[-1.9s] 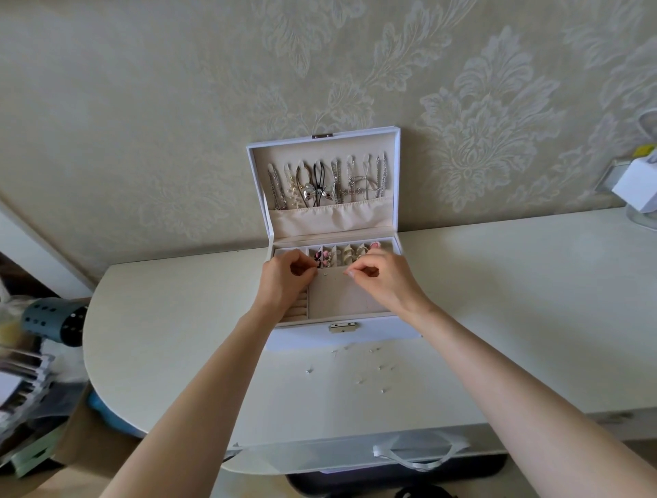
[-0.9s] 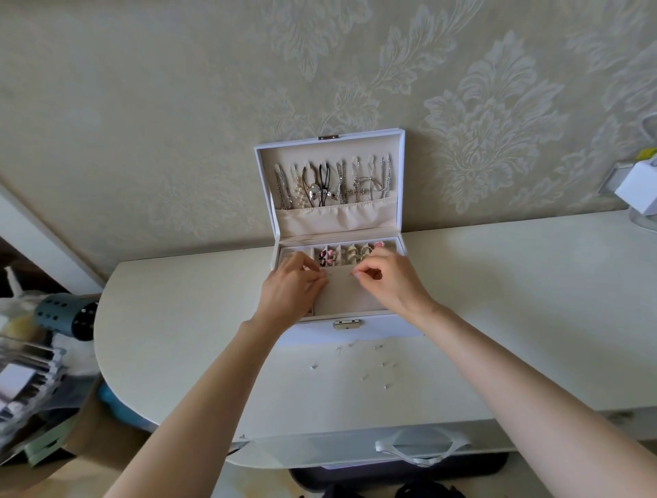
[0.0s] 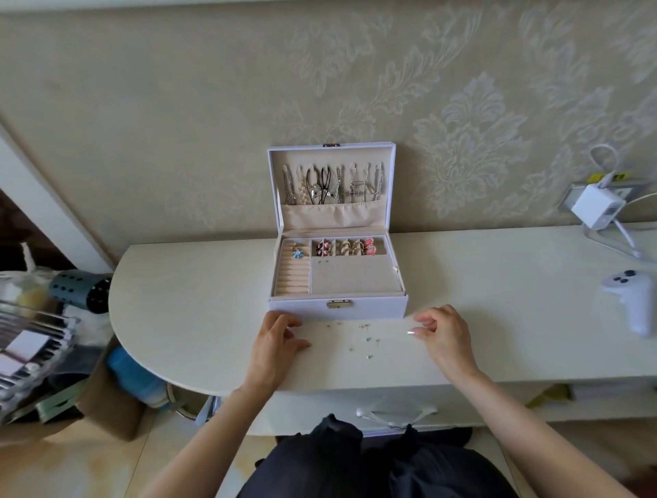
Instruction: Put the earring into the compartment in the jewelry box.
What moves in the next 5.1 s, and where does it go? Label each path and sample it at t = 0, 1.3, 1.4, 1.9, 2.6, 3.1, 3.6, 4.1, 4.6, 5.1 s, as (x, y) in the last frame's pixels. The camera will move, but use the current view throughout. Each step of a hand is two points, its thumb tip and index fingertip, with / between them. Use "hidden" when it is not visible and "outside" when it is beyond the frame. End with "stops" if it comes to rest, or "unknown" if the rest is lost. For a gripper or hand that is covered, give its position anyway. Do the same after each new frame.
small silver stud earring: hidden (312, 330) (317, 321) (326, 264) (326, 262) (328, 265) (318, 257) (316, 257) (316, 254) (322, 257)
small silver stud earring: (413, 331) (372, 324) (368, 310) (345, 262) (340, 262) (337, 263) (334, 258) (327, 262) stops
left hand: (304, 343)/(298, 330) (309, 329)/(305, 331) (312, 319)/(310, 320) (325, 268)/(325, 265) (327, 267)/(325, 263) (330, 269)/(326, 266) (317, 259)/(313, 255) (314, 260)/(309, 255) (314, 255)/(313, 253) (320, 261)/(312, 251)
right hand: (412, 335)/(416, 325) (376, 328)/(379, 329) (372, 314)/(376, 316) (351, 268)/(345, 259) (343, 270)/(335, 254) (339, 268)/(339, 259) (337, 262)/(335, 256) (326, 265)/(329, 263) (324, 265)/(330, 265) (324, 263)/(322, 255)

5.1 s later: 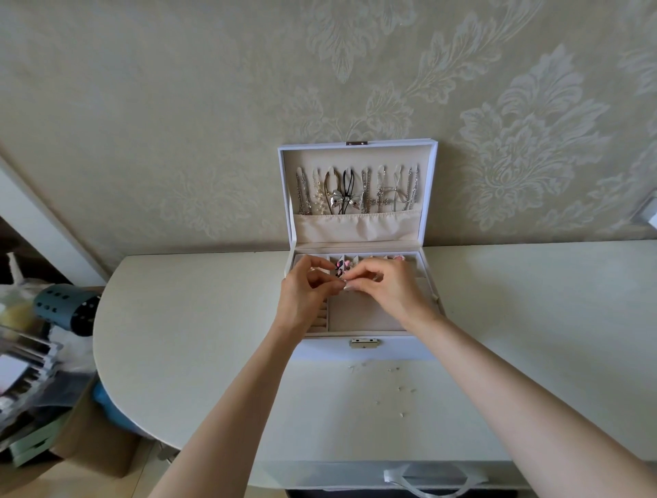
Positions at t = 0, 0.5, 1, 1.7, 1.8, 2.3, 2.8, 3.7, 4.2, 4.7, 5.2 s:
small silver stud earring: (343, 280) (359, 281) (360, 278) (358, 280) (357, 280) (359, 281) (357, 281) hidden hidden hidden hidden
small silver stud earring: (353, 367) hidden hidden hidden hidden (349, 377) (355, 355) (343, 288) (349, 297) (355, 301) (358, 298)
left hand: (341, 285)/(331, 272) (325, 295)/(323, 295) (349, 379)/(341, 370) (350, 369)/(340, 360) (353, 364)/(344, 358) (345, 380)/(338, 383) (344, 353)/(344, 356) (343, 291)/(338, 280) (350, 298)/(337, 282) (356, 301)/(344, 289) (357, 300)/(346, 289)
right hand: (346, 287)/(343, 278) (360, 282)/(359, 281) (363, 278)/(363, 279) (365, 279)/(362, 282) (364, 281)/(362, 284) (361, 281)/(362, 283) (364, 280)/(362, 283) (371, 292)/(358, 281) (362, 296)/(353, 287) (356, 304)/(360, 302) (358, 303)/(362, 298)

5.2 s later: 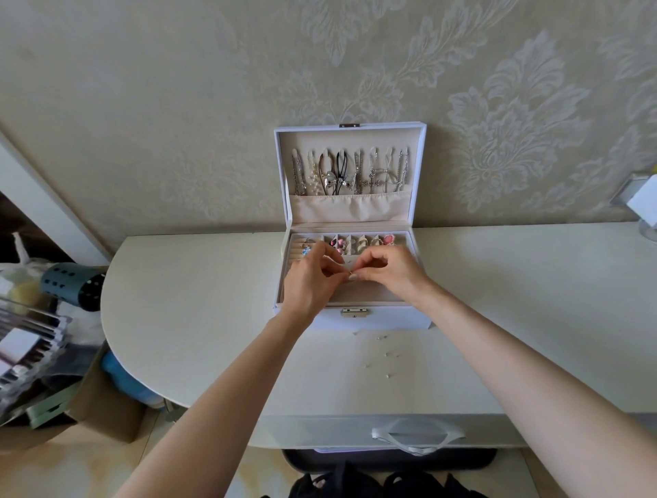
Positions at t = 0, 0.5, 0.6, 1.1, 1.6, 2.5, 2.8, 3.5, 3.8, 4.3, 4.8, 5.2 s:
small silver stud earring: (349, 272) (359, 256) (358, 256) (358, 255) (358, 256) (358, 261) stops
small silver stud earring: (355, 333) (355, 333) (355, 333) (355, 333) (355, 333) (368, 338) (365, 275) (361, 266) (364, 271) (361, 271) (355, 279) (356, 282)
left hand: (349, 275)/(339, 265) (323, 287)/(322, 284) (317, 302)/(320, 298) (347, 334)/(338, 326) (357, 333)/(347, 324) (367, 335)/(362, 335) (356, 277)/(359, 278) (352, 276)/(357, 264) (363, 284)/(363, 277) (336, 284)/(337, 280) (352, 282)/(340, 271) (355, 285)/(344, 279)
right hand: (349, 277)/(353, 272) (361, 259)/(360, 260) (361, 258)/(361, 259) (360, 255)/(360, 256) (360, 257)/(361, 257) (378, 261)/(364, 254) (374, 266)/(357, 260) (367, 270)/(356, 261) (370, 274)/(362, 271) (367, 273)/(360, 273) (355, 281)/(354, 279) (353, 283)/(358, 281)

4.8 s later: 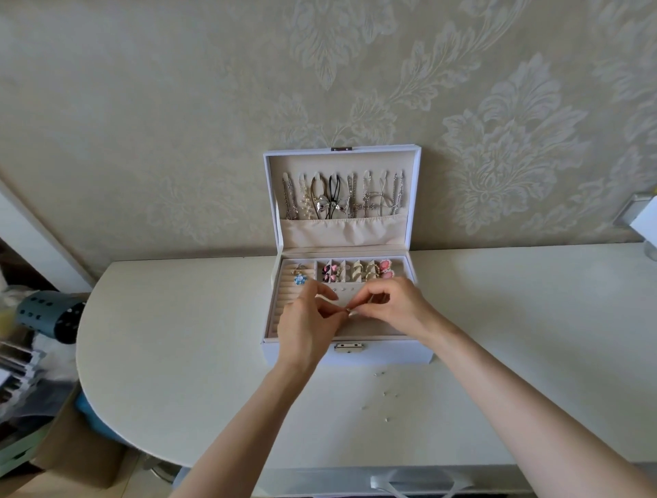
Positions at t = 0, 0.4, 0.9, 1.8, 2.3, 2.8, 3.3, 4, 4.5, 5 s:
small silver stud earring: (349, 310) (350, 313) (362, 285) (362, 290) (363, 289) (363, 289) (363, 289) hidden hidden hidden
small silver stud earring: (364, 408) (364, 408) (364, 408) (364, 408) (364, 408) (366, 405) (368, 403) (356, 294) (352, 293) (342, 281)
small silver stud earring: (379, 374) (379, 374) (379, 374) (379, 374) (379, 374) (379, 374) (374, 373) (371, 290) (363, 282) (366, 287)
left hand: (347, 313)/(334, 301) (350, 316)/(337, 310) (317, 300)/(314, 286) (318, 295)/(319, 284) (327, 342)/(331, 332) (369, 407)/(357, 384) (368, 396)/(360, 391) (354, 299)/(352, 293) (352, 302)/(347, 293) (343, 285)/(339, 278)
right hand: (350, 311)/(348, 310) (347, 313)/(352, 312) (366, 288)/(366, 289) (368, 293)/(368, 299) (394, 319)/(384, 310) (382, 374)/(378, 368) (375, 370)/(378, 371) (372, 293)/(375, 295) (365, 283)/(362, 283) (368, 294)/(365, 284)

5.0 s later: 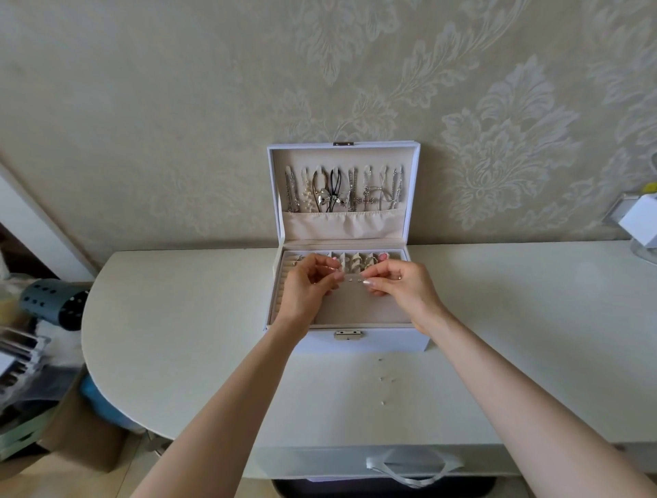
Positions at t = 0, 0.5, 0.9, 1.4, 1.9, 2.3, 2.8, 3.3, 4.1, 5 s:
small silver stud earring: (342, 272) (347, 281) (348, 282) (347, 281) (335, 273) (340, 278) (342, 276) (339, 271) (336, 270) (352, 289)
left hand: (343, 276)/(339, 269) (346, 284)/(345, 281) (347, 286)/(346, 284) (346, 284)/(348, 281) (333, 276)/(328, 272) (336, 281)/(335, 278) (339, 279)/(337, 276) (336, 272)/(336, 272) (332, 272)/(332, 271) (356, 291)/(346, 272)
right hand: (367, 285)/(364, 275) (367, 291)/(364, 284) (366, 293)/(365, 276) (366, 290)/(362, 273) (370, 283)/(364, 266) (371, 287)/(371, 276) (361, 285)/(366, 282) (357, 282)/(364, 282) (357, 283)/(364, 283) (352, 291)/(351, 280)

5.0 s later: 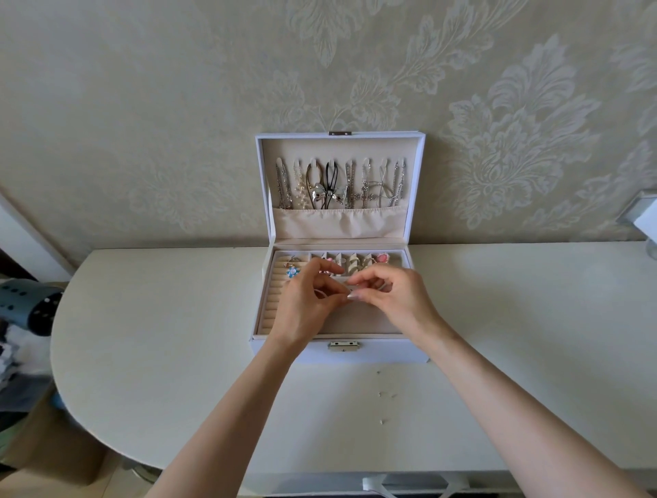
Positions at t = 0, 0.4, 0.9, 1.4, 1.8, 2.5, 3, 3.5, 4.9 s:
small silver stud earring: (348, 295) (349, 294) (363, 281) (366, 277) (368, 283) (370, 283) (370, 283) (370, 283) hidden
small silver stud earring: (381, 393) (381, 393) (381, 393) (381, 393) (381, 393) (381, 393) (380, 390) (380, 387) (338, 280)
small silver stud earring: (393, 395) (393, 395) (393, 395) (393, 395) (393, 395) (393, 395) (393, 391) (389, 393) (366, 282)
left hand: (353, 296)/(342, 275) (352, 294)/(343, 274) (343, 319)/(347, 311) (330, 341)/(339, 337) (344, 370)/(351, 366) (379, 391)/(372, 387) (374, 383)/(366, 383) (375, 383)/(369, 385) (337, 282)/(334, 280)
right hand: (348, 296)/(348, 285) (347, 301)/(351, 292) (364, 285)/(365, 284) (368, 283)/(366, 280) (377, 290)/(371, 290) (408, 384)/(410, 389) (395, 391)/(396, 396) (385, 392)/(392, 394) (375, 283)/(370, 287)

